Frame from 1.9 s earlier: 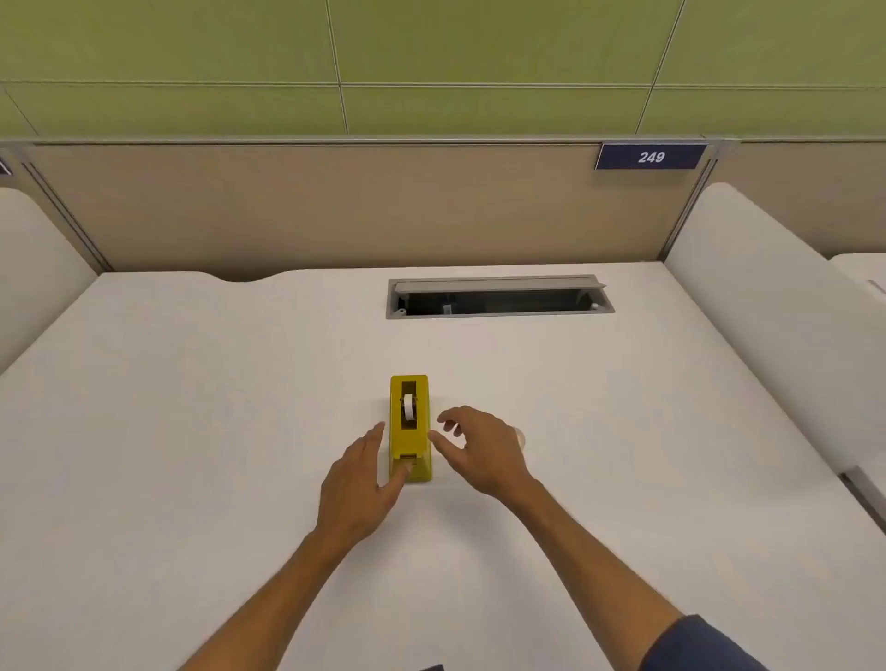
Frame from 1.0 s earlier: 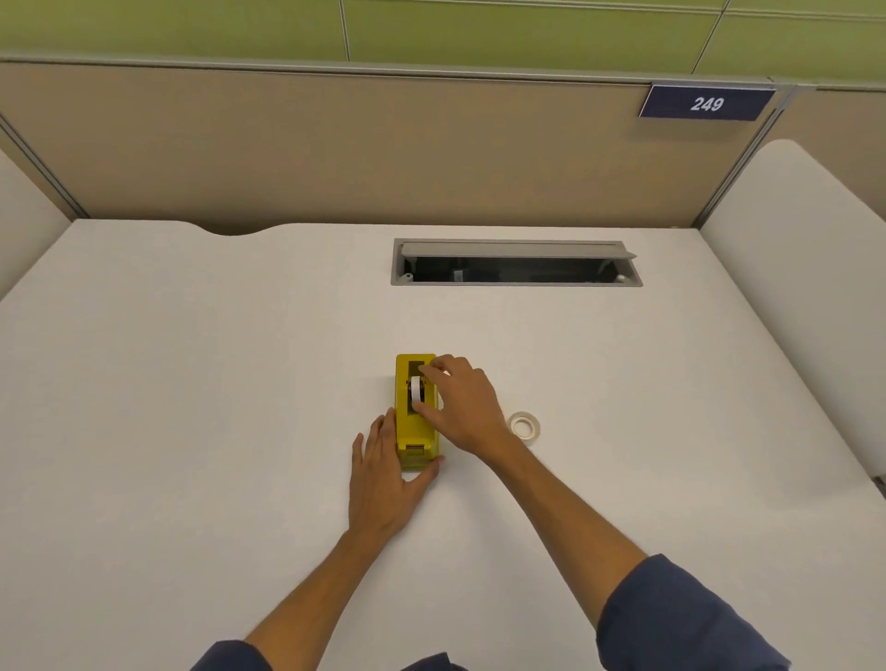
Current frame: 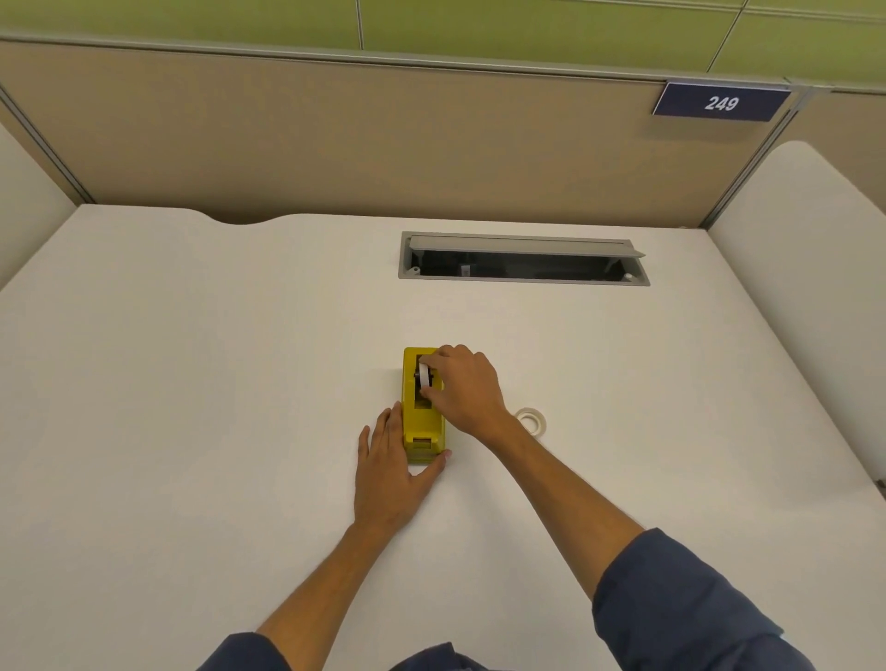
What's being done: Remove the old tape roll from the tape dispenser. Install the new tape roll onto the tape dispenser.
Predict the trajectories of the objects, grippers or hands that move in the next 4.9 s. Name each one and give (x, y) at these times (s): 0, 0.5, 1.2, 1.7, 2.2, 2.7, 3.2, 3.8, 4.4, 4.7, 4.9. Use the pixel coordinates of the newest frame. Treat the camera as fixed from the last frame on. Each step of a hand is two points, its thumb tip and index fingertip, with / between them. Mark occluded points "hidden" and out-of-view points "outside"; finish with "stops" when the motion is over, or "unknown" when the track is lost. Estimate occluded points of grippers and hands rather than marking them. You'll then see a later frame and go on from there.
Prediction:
used white tape roll: (424, 378) (426, 369) (439, 412) (449, 427) (486, 419) (483, 425) hidden hidden (492, 443) stops
black tape spindle: (421, 378) (421, 370) (429, 413) (438, 426) (412, 422) (409, 422) (427, 436) (447, 439) (442, 447) stops
left hand: (449, 449)/(401, 404) (444, 452)/(401, 404) (416, 418)/(419, 394) (434, 433)/(437, 407) (405, 428)/(409, 404) (402, 429)/(405, 404) (421, 451)/(423, 418) (437, 447)/(438, 420) (439, 460)/(440, 433) stops
right hand: (422, 386)/(422, 362) (424, 380)/(425, 353) (430, 426)/(431, 394) (438, 441)/(443, 404) (473, 432)/(478, 403) (475, 435)/(482, 392) (460, 423)/(449, 428) (454, 444)/(448, 427) (514, 441)/(524, 410) (521, 432)/(529, 404) (518, 426)/(528, 400)

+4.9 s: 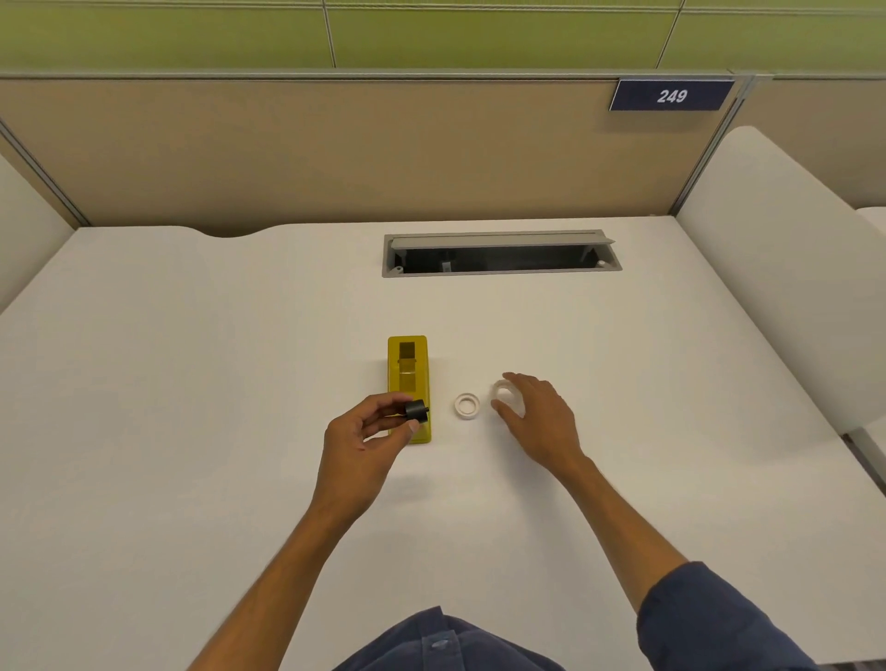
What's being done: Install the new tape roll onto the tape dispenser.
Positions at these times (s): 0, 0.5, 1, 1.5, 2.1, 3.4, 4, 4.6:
black tape spindle: (415, 411) (424, 406) (435, 411) (434, 415) (432, 412) (426, 399) (403, 355) (401, 357)
new clear tape roll: (505, 393) (468, 391) (450, 417) (442, 427) (439, 420) (429, 393) (396, 344) (384, 342)
left hand: (415, 425)/(414, 400) (417, 412)/(420, 391) (427, 423)/(432, 396) (430, 431)/(432, 399) (436, 435)/(433, 402) (423, 441)/(399, 397) (356, 451)/(333, 414) (355, 449)/(332, 412)
right hand: (498, 401)/(506, 377) (472, 393)/(470, 378) (456, 407)/(452, 383) (445, 420)/(446, 388) (431, 427)/(452, 405) (422, 394)/(438, 401) (402, 350)/(416, 365) (399, 354)/(414, 369)

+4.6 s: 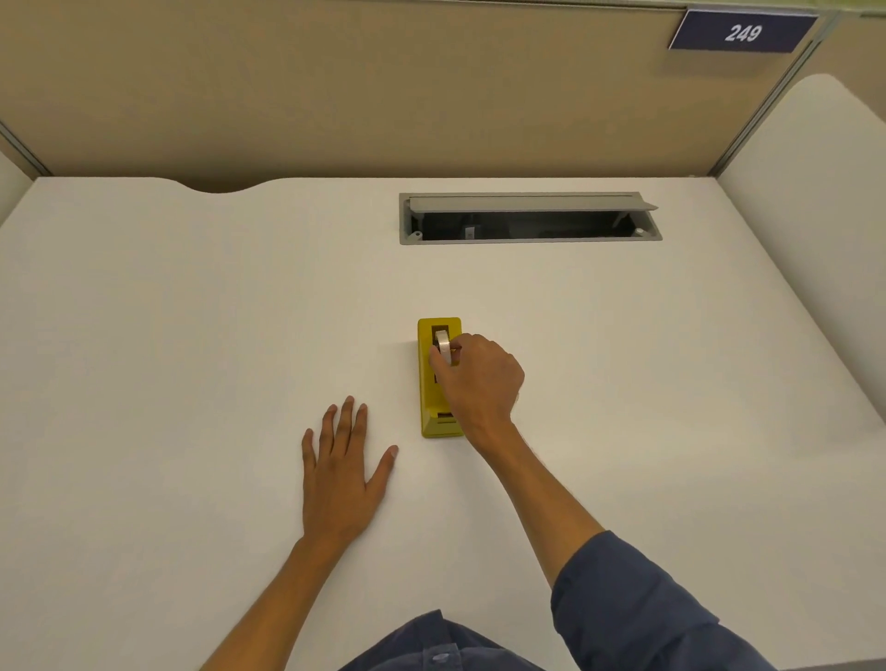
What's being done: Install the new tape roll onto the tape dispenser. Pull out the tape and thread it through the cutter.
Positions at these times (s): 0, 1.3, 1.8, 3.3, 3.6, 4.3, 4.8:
left hand: (390, 448)/(359, 404) (391, 448)/(360, 405) (437, 454)/(400, 399) (465, 429)/(414, 391) (466, 430)/(414, 392) (459, 432)/(416, 392) (417, 394)/(404, 359)
right hand: (436, 342)/(451, 358) (433, 369)/(438, 331) (434, 371)/(438, 330) (435, 369)/(438, 330) (434, 368)/(444, 329) (435, 379)/(441, 339) (441, 357)/(439, 339)

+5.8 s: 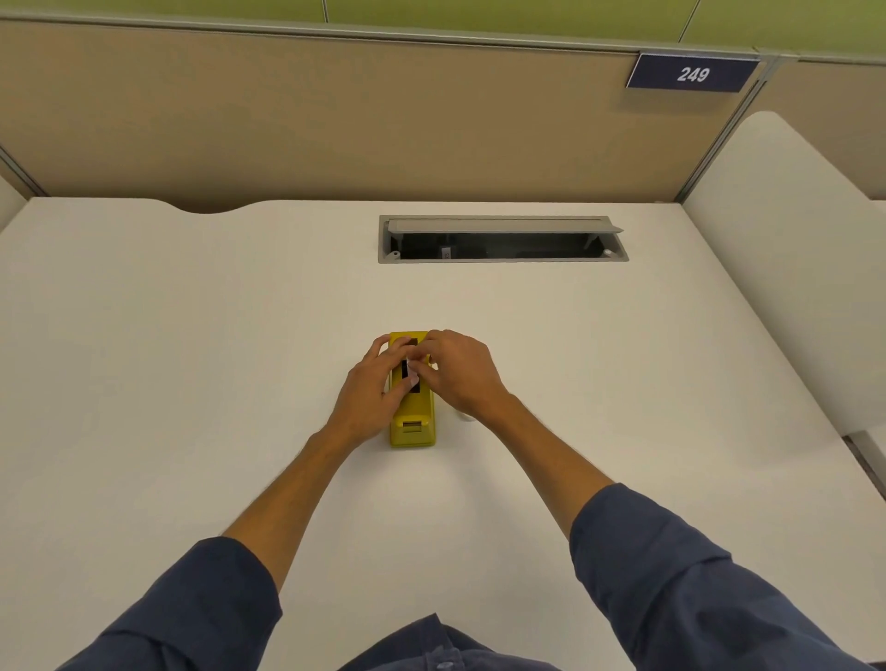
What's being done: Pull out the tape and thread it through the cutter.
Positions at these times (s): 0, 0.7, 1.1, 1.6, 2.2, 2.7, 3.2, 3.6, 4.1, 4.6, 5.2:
left hand: (415, 371)/(420, 346) (413, 374)/(416, 347) (404, 380)/(408, 341) (398, 379)/(403, 338) (397, 394)/(398, 352) (400, 394)/(398, 352) (414, 393)/(414, 404) (416, 388)/(418, 398) (416, 381)/(421, 394) (401, 391)/(410, 398) (401, 413)/(405, 409)
right hand: (411, 357)/(403, 354) (413, 370)/(415, 371) (412, 386)/(414, 386) (417, 403)/(417, 405) (418, 410)/(417, 412) (415, 421)/(416, 420) (416, 420)/(413, 412) (416, 419)/(415, 411) (416, 419)/(417, 411) (416, 419)/(416, 415) (414, 423)/(415, 418)

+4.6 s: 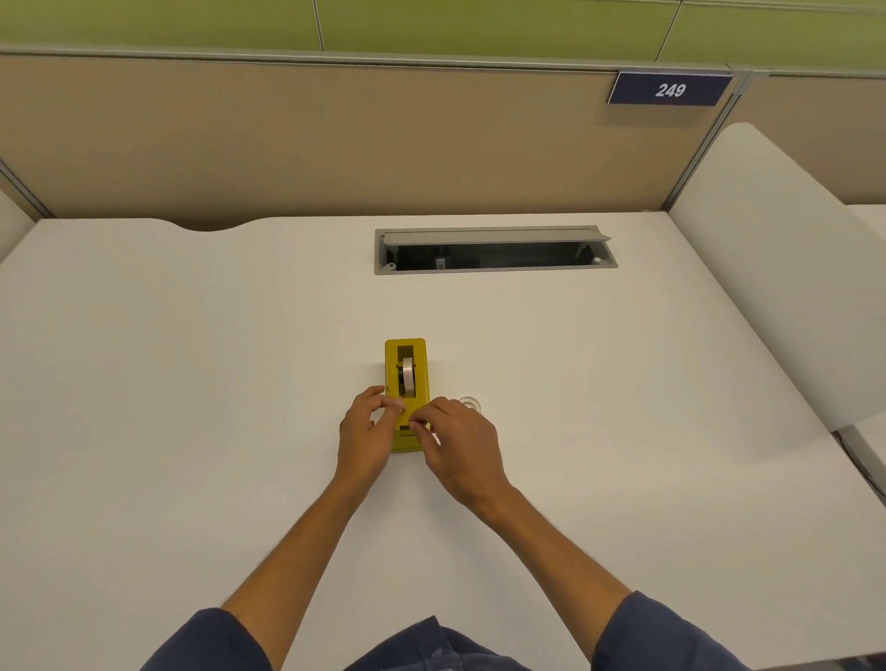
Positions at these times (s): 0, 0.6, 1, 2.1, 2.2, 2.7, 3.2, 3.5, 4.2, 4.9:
left hand: (398, 395)/(406, 402) (398, 417)/(401, 413) (402, 394)/(389, 352) (409, 389)/(411, 359) (410, 389)/(412, 361) (416, 376)/(413, 360) (413, 385)/(413, 361) (414, 375)/(417, 359) (415, 376)/(412, 358) (410, 372)/(410, 355)
right hand: (412, 421)/(412, 417) (409, 425)/(411, 421) (416, 415)/(415, 414) (413, 345)/(414, 344) (411, 343)/(412, 342) (411, 342)/(412, 342) (413, 344)/(413, 345) (410, 348)/(412, 349) (411, 357)/(414, 361) (411, 360)/(413, 363)

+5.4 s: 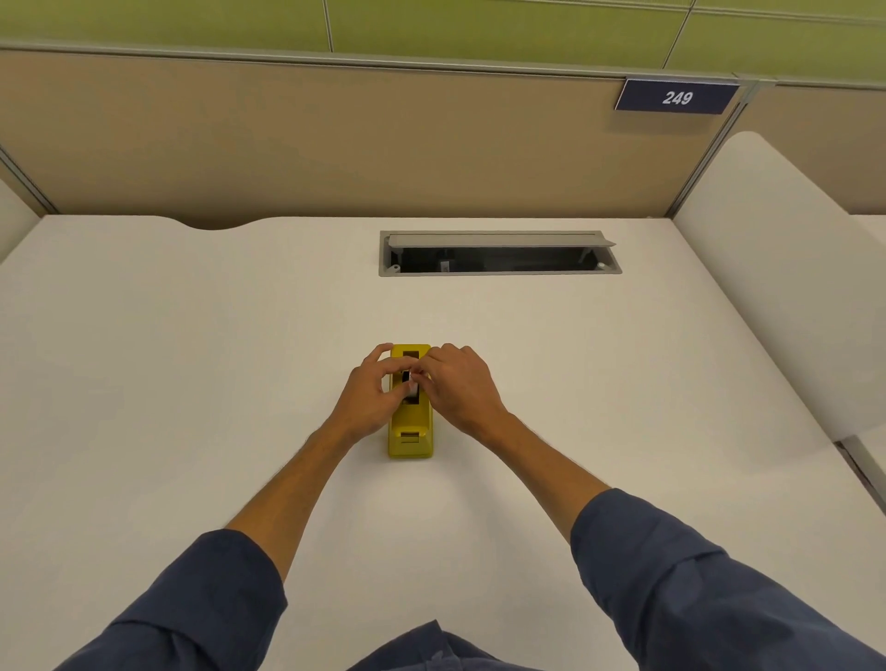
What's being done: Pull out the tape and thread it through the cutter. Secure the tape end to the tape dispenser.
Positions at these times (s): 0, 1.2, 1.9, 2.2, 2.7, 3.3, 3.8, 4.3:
left hand: (415, 379)/(417, 359) (416, 377)/(416, 359) (415, 379)/(415, 359) (415, 379)/(416, 359) (416, 380)/(407, 338) (405, 398)/(389, 363) stops
right hand: (416, 369)/(413, 365) (418, 378)/(415, 363) (424, 384)/(420, 380) (422, 386)/(417, 378) (410, 390)/(415, 357) (408, 388)/(412, 360) (407, 382)/(411, 364) (413, 379)/(413, 366)

